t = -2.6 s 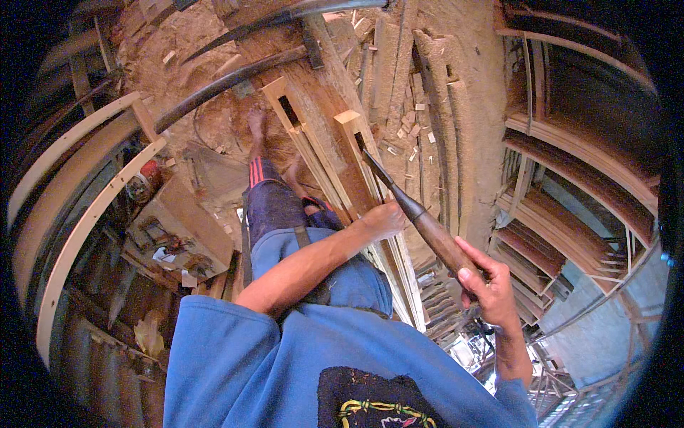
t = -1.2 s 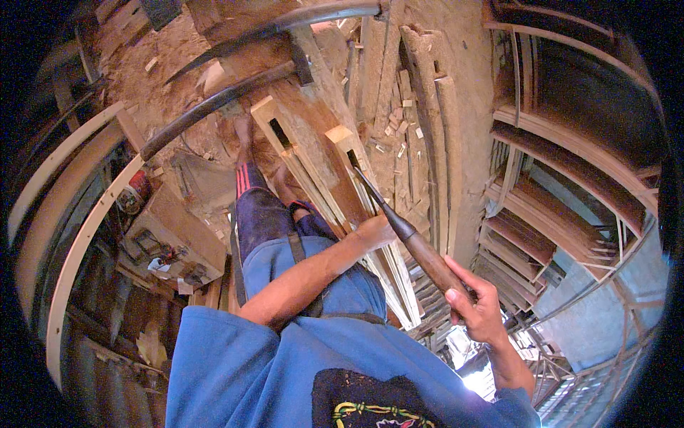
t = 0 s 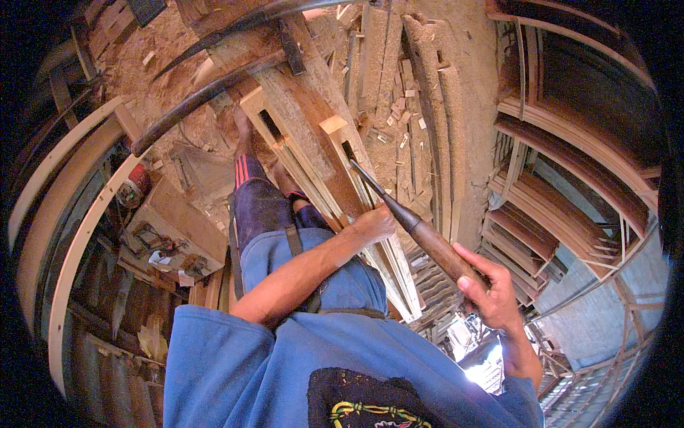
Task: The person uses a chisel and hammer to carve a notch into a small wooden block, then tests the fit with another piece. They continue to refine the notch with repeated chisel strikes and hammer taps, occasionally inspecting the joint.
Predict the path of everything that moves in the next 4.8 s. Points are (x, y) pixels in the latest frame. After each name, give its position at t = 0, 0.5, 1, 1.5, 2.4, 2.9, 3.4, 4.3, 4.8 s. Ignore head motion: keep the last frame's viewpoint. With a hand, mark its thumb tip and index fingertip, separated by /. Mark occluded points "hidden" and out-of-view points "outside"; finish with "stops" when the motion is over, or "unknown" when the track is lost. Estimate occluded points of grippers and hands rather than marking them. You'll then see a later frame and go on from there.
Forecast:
wooden-handled chisel: (417, 228) (415, 229) (412, 231) (408, 232) (404, 229) (421, 227) (475, 246) (443, 224) (431, 182)
long mortised wooden rail: (370, 207) (371, 207) (371, 207) (371, 208) (368, 215) (371, 207) (343, 184) (345, 178) (339, 180)
left hand: (384, 223)/(380, 222) (386, 226)/(383, 221) (390, 225)/(388, 223) (396, 229)/(392, 224) (386, 226)/(382, 223) (387, 227)/(385, 222) (351, 222)/(367, 205) (348, 210)/(368, 204) (384, 235)/(415, 223)
right hand: (460, 284)/(456, 253) (456, 284)/(453, 251) (452, 288)/(449, 255) (448, 292)/(445, 257) (450, 297)/(447, 259) (468, 293)/(463, 260) (483, 316)/(479, 281) (453, 291)/(451, 255) (449, 261)/(446, 225)

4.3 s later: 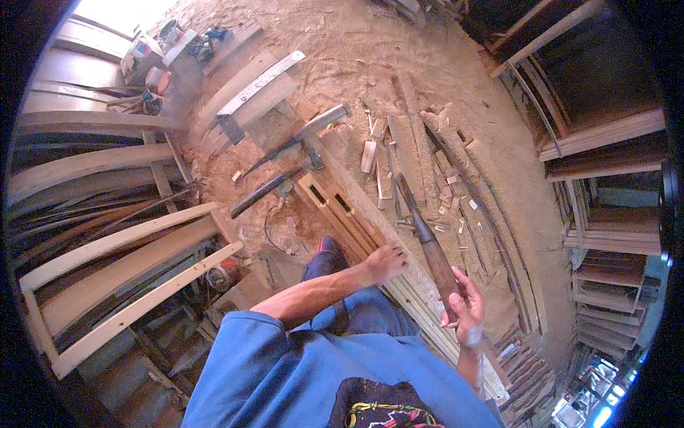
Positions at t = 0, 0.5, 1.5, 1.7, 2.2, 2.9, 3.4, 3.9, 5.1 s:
wooden-handled chisel: (426, 238) (411, 211) (270, 170) (258, 180) (261, 195) (289, 225) (328, 151) (339, 145) (360, 164)
steel hammer with dark handle: (269, 186) (269, 186) (269, 186) (269, 186) (292, 179) (337, 181) (507, 231) (479, 271) (482, 266)
left hand: (388, 272)/(404, 264) (393, 264)/(410, 245) (283, 177)/(273, 180) (266, 186)/(255, 179) (264, 203)/(254, 194) (311, 240)/(302, 233) (344, 152)/(339, 141) (345, 139)/(346, 134) (381, 170)/(368, 168)
right hand: (453, 293)/(454, 269) (434, 261)/(438, 243) (378, 248)/(388, 239) (380, 246)/(390, 238) (384, 244)/(391, 238) (350, 223)/(356, 205) (495, 239)/(490, 234) (464, 288)/(463, 290) (468, 283)/(468, 286)

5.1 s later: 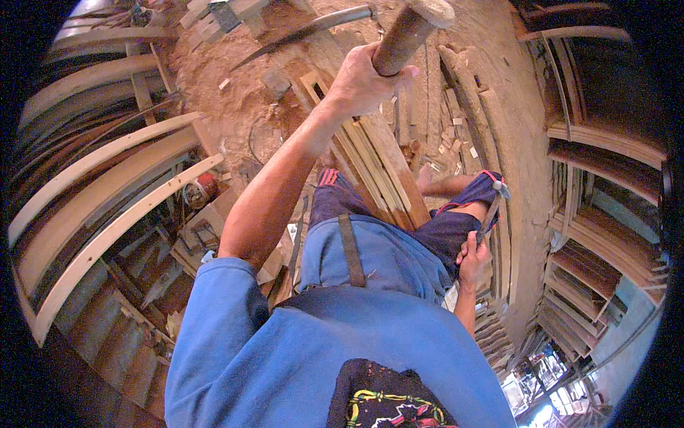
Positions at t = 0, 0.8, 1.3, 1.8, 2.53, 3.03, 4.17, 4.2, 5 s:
wooden-handled chisel: (387, 62) (376, 63) (372, 63) (376, 68) (367, 85) (371, 83) (374, 90) (375, 86) (366, 96)
steel hammer with dark handle: (488, 217) (488, 218) (489, 216) (490, 214) (543, 144) (541, 157) (536, 159) (536, 156) (450, 110)
left hand: (414, 74)/(395, 70) (408, 70)/(391, 67) (404, 67)/(382, 71) (405, 75)/(388, 72) (401, 90)/(383, 84) (402, 93)/(387, 87) (406, 97)/(391, 87) (407, 97)/(392, 86) (396, 100)/(386, 95)
right hand: (472, 232)/(470, 235) (472, 232)/(470, 235) (472, 232)/(471, 234) (478, 232)/(472, 232) (538, 219)/(530, 187) (534, 224)/(529, 197) (531, 236)/(528, 209) (532, 235)/(529, 208) (489, 192)/(496, 152)

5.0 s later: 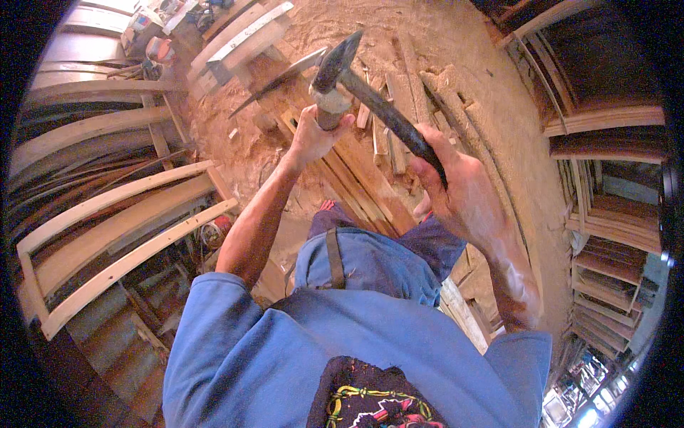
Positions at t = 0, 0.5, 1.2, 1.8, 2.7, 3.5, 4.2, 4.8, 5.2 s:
wooden-handled chisel: (327, 121) (328, 120) (322, 129) (315, 136) (315, 94) (316, 97) (320, 107) (323, 99) (319, 98)
steel hammer with dark handle: (385, 112) (384, 107) (379, 126) (372, 134) (438, 136) (433, 134) (382, 98) (411, 89) (416, 91)
left hand: (351, 119)/(345, 117) (353, 128)/(342, 116) (345, 136)/(332, 128) (342, 140)/(329, 136) (333, 100)/(322, 102) (336, 101)/(326, 105) (338, 115)/(331, 108) (342, 106)/(329, 104) (339, 103)/(328, 101)
right hand: (414, 163)/(415, 129) (426, 159)/(424, 114) (419, 159)/(417, 121) (414, 174)/(411, 136) (443, 181)/(446, 153) (441, 182)/(441, 156) (405, 137)/(405, 108) (424, 147)/(425, 114) (432, 147)/(430, 118)

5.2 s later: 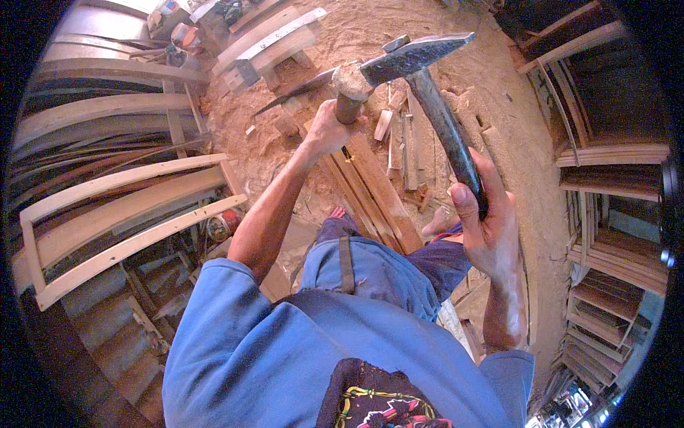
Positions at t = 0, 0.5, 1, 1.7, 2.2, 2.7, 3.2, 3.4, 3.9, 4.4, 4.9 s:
wooden-handled chisel: (345, 112) (347, 113) (346, 112) (345, 112) (342, 121) (338, 122) (336, 129) (336, 130) (314, 106) (332, 102) (340, 103)
steel hammer with dark handle: (445, 126) (444, 127) (443, 131) (439, 133) (395, 123) (434, 81) (380, 133) (416, 111) (396, 124) (450, 137) (443, 65)
left hand: (364, 120)/(353, 116) (365, 120)/(350, 118) (364, 118)/(351, 116) (363, 119)/(351, 117) (360, 121)/(349, 120) (356, 126)/(346, 123) (355, 135)/(347, 128) (354, 136)/(347, 132) (338, 107)/(334, 110) (356, 106)/(346, 114) (360, 111)/(352, 117)
right hand: (453, 183)/(454, 153) (452, 186)/(456, 154) (454, 187)/(456, 155) (449, 192)/(455, 157) (423, 169)/(425, 138) (430, 165)/(434, 126) (405, 169)/(410, 140) (408, 170)/(415, 140) (417, 173)/(424, 151) (456, 189)/(458, 171) (458, 128)/(457, 90)

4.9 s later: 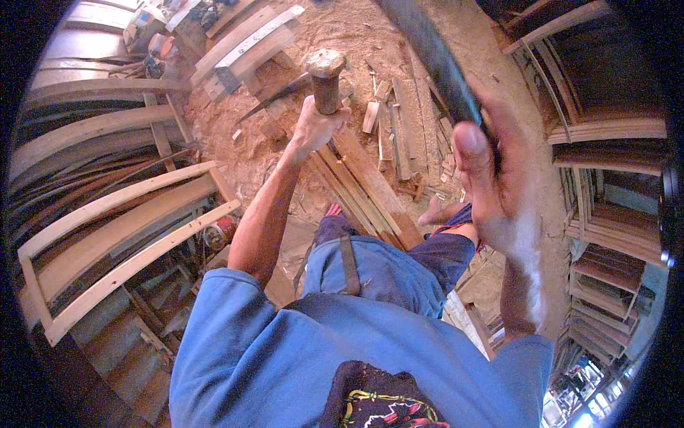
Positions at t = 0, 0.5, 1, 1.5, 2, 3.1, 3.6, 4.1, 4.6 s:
wooden-handled chisel: (326, 104) (314, 117) (316, 114) (313, 103) (324, 105) (321, 131) (323, 141) (281, 119) (331, 124)
steel hammer with dark handle: (438, 64) (356, 64) (365, 124) (414, 105) (422, 85) (351, 126) (386, 118) (463, 122) (460, 137)
left hand: (347, 110)/(340, 118) (336, 124)/(329, 125) (340, 120)/(332, 122) (338, 106)/(328, 113) (346, 113)/(338, 117) (340, 125)/(335, 121) (350, 151)/(345, 145) (311, 111)/(304, 113) (354, 127)/(342, 134)
right hand: (459, 135)/(454, 90) (375, 128)/(373, 92) (397, 163)/(396, 127) (443, 168)/(444, 129) (453, 154)/(453, 108) (389, 157)/(388, 120) (411, 181)/(416, 148) (452, 184)/(456, 152) (459, 197)/(460, 168)

